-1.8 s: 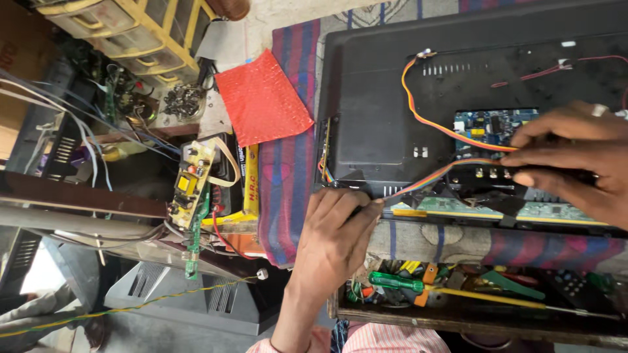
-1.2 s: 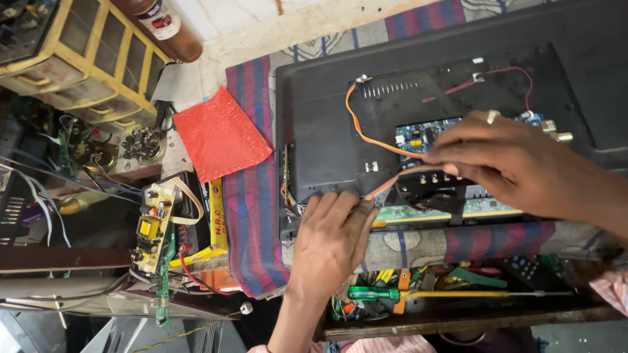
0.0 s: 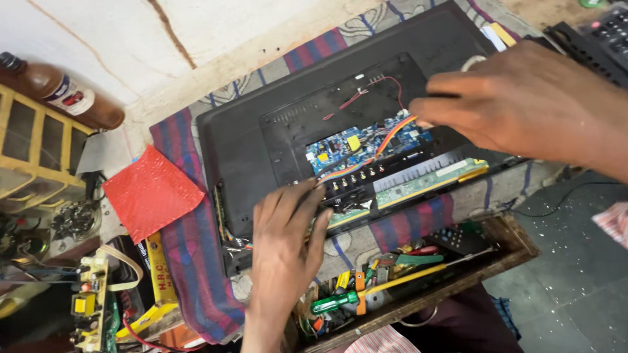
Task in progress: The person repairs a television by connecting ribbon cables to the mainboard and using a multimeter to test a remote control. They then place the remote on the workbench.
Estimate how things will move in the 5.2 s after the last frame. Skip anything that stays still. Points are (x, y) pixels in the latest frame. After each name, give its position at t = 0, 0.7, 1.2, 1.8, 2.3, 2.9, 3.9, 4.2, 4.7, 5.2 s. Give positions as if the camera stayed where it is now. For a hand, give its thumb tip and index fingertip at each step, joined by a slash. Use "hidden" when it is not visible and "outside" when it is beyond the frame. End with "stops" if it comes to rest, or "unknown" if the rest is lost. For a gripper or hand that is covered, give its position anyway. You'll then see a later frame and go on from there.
multicolored ribbon cable: (378, 157) (423, 143) (448, 142) (466, 123) (421, 137) (434, 138) (415, 145) stops
long black plastic panel: (574, 47) (574, 47) (574, 47) outside outside (625, 72) hidden hidden hidden hidden
short black plastic cover strip: hidden hidden hidden hidden hidden hidden (441, 289) (441, 289) (445, 280) (462, 273)
left hand: (329, 213)/(320, 189) (402, 164)/(415, 146) (430, 160)/(439, 135) (453, 151)/(463, 118) (398, 181)/(406, 153) (433, 179)/(444, 158) (396, 289)/(397, 272) (410, 309)/(404, 295) (425, 300)/(424, 285) (428, 286)/(412, 242)
right hand: (450, 122)/(425, 107) (480, 159)/(485, 152) (460, 207)/(461, 161) outside outside outside unknown

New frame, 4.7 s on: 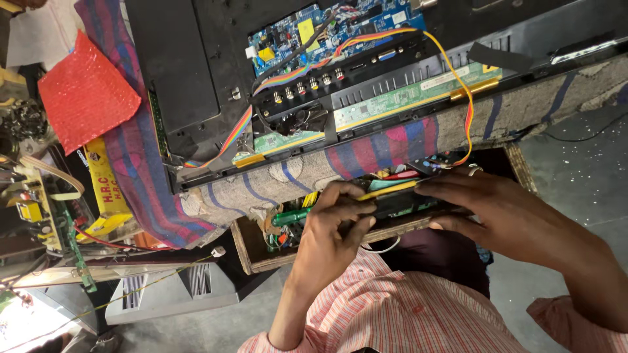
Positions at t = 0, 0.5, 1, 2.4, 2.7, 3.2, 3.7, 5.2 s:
short black plastic cover strip: (397, 203) (406, 198) (508, 61) outside outside outside outside outside
left hand: (371, 221)/(372, 207) (362, 211)/(351, 165) (432, 132)/(438, 110) outside (426, 45)/outside (410, 42)/outside (415, 61)/outside outside
right hand: (433, 228)/(416, 184) (429, 217)/(418, 177) (569, 20)/outside (480, 41)/(490, 2) (486, 15)/outside (475, 17)/outside (476, 21)/outside (461, 32)/outside

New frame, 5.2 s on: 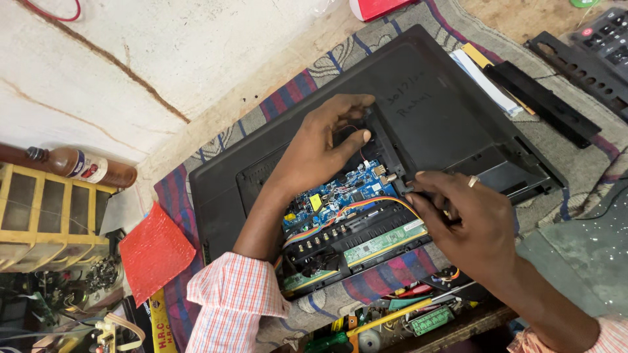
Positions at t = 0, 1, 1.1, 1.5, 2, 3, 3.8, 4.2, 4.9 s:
short black plastic cover strip: (387, 145) (385, 144) (372, 135) (377, 127) (386, 133) (387, 140) (396, 145) (395, 147) (390, 150)
left hand: (367, 138)/(369, 100) (384, 167)/(392, 176) (381, 168)/(387, 178) (381, 162)/(386, 154) (364, 120)/(375, 95) (371, 112)/(373, 83) (376, 114)/(376, 98) (375, 116)/(374, 98) (371, 120)/(370, 104)
right hand: (414, 199)/(423, 177) (388, 157)/(383, 123) (385, 164)/(379, 133) (389, 176)/(389, 138) (404, 185)/(413, 142) (414, 193)/(419, 166) (424, 192)/(432, 150) (427, 194)/(431, 151) (418, 199)/(421, 155)

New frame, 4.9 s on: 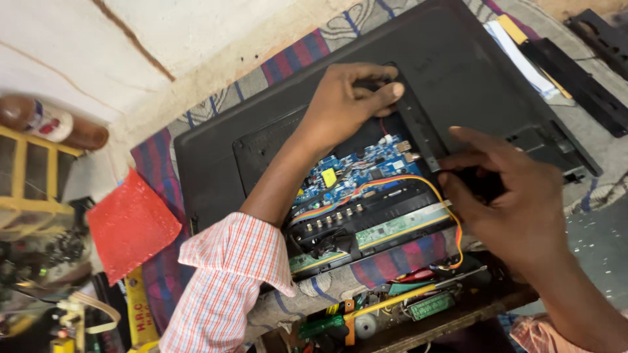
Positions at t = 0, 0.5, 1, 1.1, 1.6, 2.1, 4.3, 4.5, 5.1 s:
short black plastic cover strip: (418, 123) (427, 130) (426, 127) (426, 125) (423, 121) (432, 114) (412, 305) stops
left hand: (401, 88)/(395, 71) (414, 81)/(404, 69) (415, 81)/(401, 70) (413, 82)/(401, 71) (414, 75)/(396, 66) (432, 64)/(400, 58) (416, 308)/(409, 288) (415, 308)/(404, 284) (416, 307)/(412, 292)
right hand: (447, 178)/(458, 130) (449, 180)/(482, 139) (448, 180)/(469, 134) (445, 177)/(467, 132) (445, 174)/(473, 131) (463, 177)/(488, 133) outside outside outside

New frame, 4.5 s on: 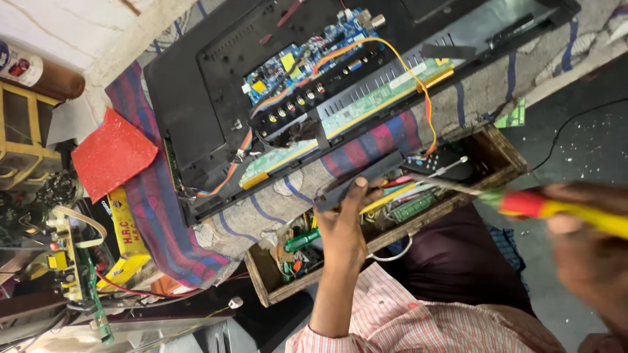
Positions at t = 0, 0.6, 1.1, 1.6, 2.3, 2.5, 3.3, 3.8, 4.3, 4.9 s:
yellow and red soldering iron: (535, 206) (488, 208) (483, 209) (485, 208) (482, 212) (480, 214) (479, 216) (481, 214) (482, 209) (485, 207)
left hand: (361, 184)/(355, 170) (364, 186)/(362, 177) (367, 187)/(365, 178) (367, 187)/(364, 178) (369, 188)/(367, 180) (368, 189)/(365, 179) stops
right hand: (531, 211)/(539, 190) (499, 222)/(504, 199) (494, 223)/(500, 199) (496, 222)/(502, 199) (489, 228)/(499, 206) (488, 229)/(495, 206) (486, 228)/(494, 204) (489, 226)/(497, 202) (490, 222)/(500, 200) (496, 215)/(502, 195)

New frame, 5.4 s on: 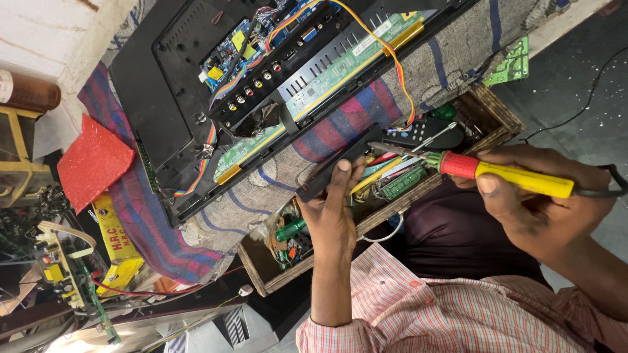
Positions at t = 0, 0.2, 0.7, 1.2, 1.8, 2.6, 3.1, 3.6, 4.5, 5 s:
yellow and red soldering iron: (472, 168) (470, 168) (473, 167) (473, 168) (472, 172) (464, 177) (463, 180) (460, 184) (453, 190) (455, 190)
right hand: (483, 177)/(487, 152) (482, 178)/(485, 153) (485, 176)/(488, 152) (484, 175)/(488, 153) (482, 180)/(486, 158) (474, 190)/(480, 165) (471, 194)/(480, 170) (466, 196)/(476, 169) (459, 205)/(466, 179) (458, 206)/(466, 180)

